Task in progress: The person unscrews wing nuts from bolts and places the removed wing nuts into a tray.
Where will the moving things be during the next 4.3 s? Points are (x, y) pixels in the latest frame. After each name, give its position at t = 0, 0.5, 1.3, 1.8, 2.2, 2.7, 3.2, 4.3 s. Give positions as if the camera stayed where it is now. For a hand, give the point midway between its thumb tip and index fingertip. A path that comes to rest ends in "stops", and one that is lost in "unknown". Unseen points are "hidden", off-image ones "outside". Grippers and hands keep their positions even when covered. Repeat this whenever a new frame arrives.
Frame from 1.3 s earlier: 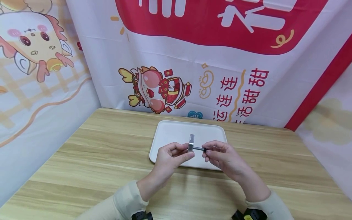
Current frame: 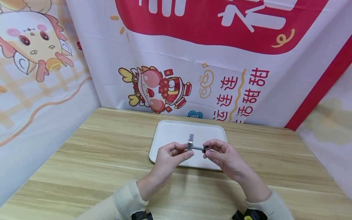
black wing nut: (205, 149) (205, 149) (205, 152) (206, 152) (207, 154) (207, 155) (208, 156) (211, 149)

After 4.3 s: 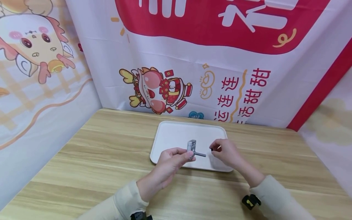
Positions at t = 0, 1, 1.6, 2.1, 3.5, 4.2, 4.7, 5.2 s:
square metal plate with bolt: (192, 149) (192, 149) (194, 152) (195, 154) (194, 154) (195, 155) (196, 166) (198, 175)
black wing nut: (212, 150) (212, 157) (214, 161) stops
left hand: (190, 152) (190, 152) (191, 154) (192, 155) (191, 154) (190, 154) (191, 166) (193, 175)
right hand: (208, 150) (208, 159) (205, 152) (199, 155) (199, 157) (198, 154) (197, 164) (198, 175)

